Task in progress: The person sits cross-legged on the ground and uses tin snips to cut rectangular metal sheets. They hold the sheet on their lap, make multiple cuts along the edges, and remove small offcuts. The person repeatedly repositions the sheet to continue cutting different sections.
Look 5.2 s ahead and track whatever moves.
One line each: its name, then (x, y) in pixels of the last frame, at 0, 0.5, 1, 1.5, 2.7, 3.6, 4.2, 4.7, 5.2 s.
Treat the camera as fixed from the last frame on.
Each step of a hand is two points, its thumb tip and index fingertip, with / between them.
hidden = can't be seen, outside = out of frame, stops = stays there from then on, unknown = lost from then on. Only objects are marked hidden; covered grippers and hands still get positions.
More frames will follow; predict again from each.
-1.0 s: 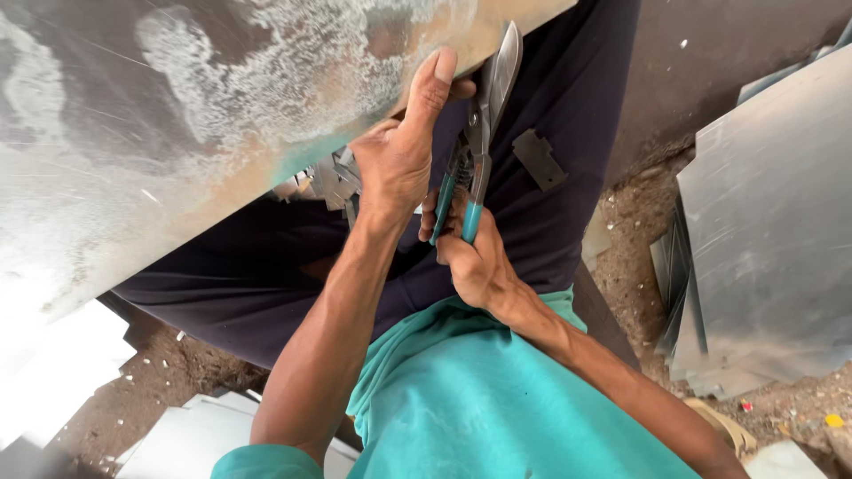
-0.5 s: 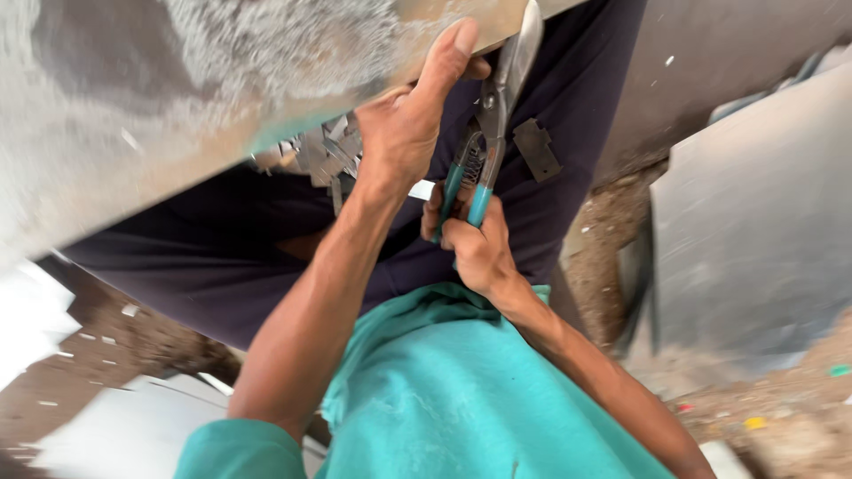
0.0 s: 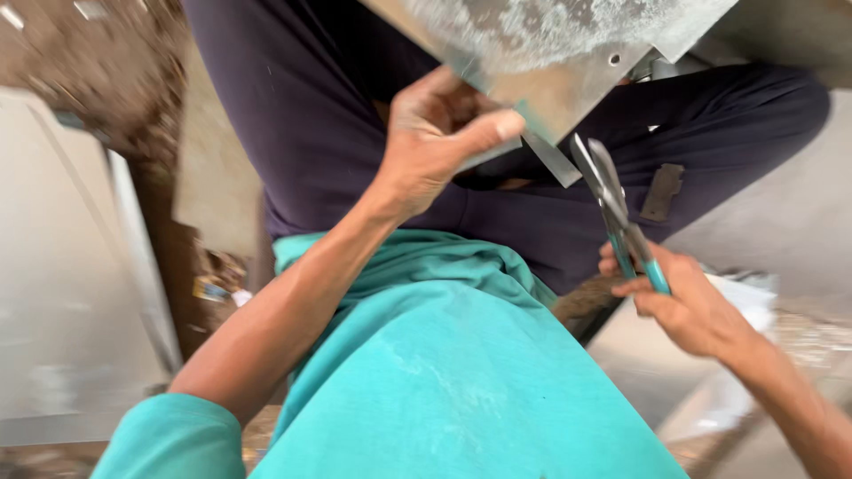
large weathered metal sheet: (559, 40) (476, 57) (472, 68) (488, 70) (657, 5) (624, 8) (611, 3) outside outside
tin snips with teal handles: (618, 216) (595, 155) (589, 142) (581, 144) (648, 204) (649, 217) (637, 191) (665, 225) (656, 205)
left hand: (511, 121)/(506, 73) (494, 115)/(459, 42) (497, 115)/(472, 48) (496, 127)/(506, 75) (730, 127)/(724, 108) (693, 127)/(680, 109) (702, 128)/(695, 110) (711, 120)/(712, 108) (691, 111)/(679, 92)
right hand: (648, 301)/(614, 249) (643, 233)/(612, 193) (639, 205)/(638, 206) (632, 211)/(627, 201) (588, 276)/(572, 263) (633, 301)/(620, 293) (570, 254)/(568, 231) (651, 309)/(637, 271) (634, 299)/(619, 276)

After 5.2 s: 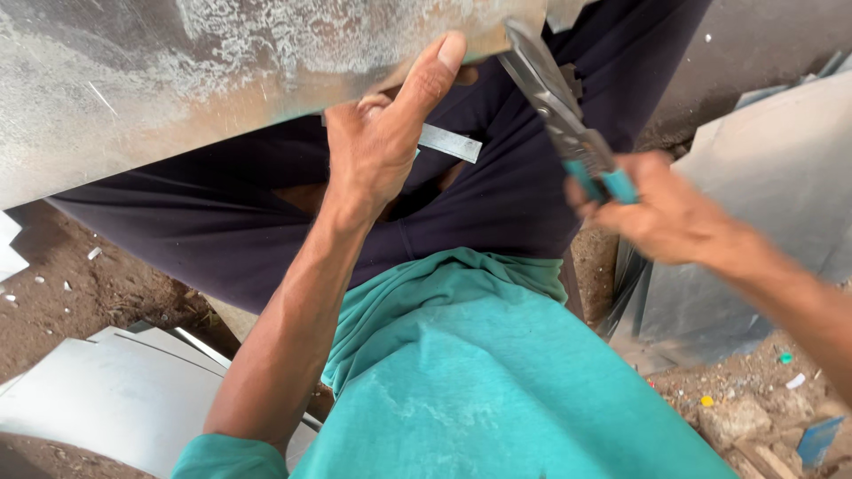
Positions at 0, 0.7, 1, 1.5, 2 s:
large weathered metal sheet: (213, 73) (204, 68) (203, 46) (196, 68) (208, 72)
tin snips with teal handles: (566, 120) (519, 132) (612, 127) (575, 172) (610, 152)
left hand: (458, 59)/(456, 34) (477, 52)/(476, 33) (572, 148)/(556, 156) (559, 15)/(558, 20) (612, 7)/outside
right hand: (593, 230)/(574, 210) (488, 216)/(496, 194) (615, 220)/(608, 214) (588, 258)/(580, 252) (605, 247)/(582, 239)

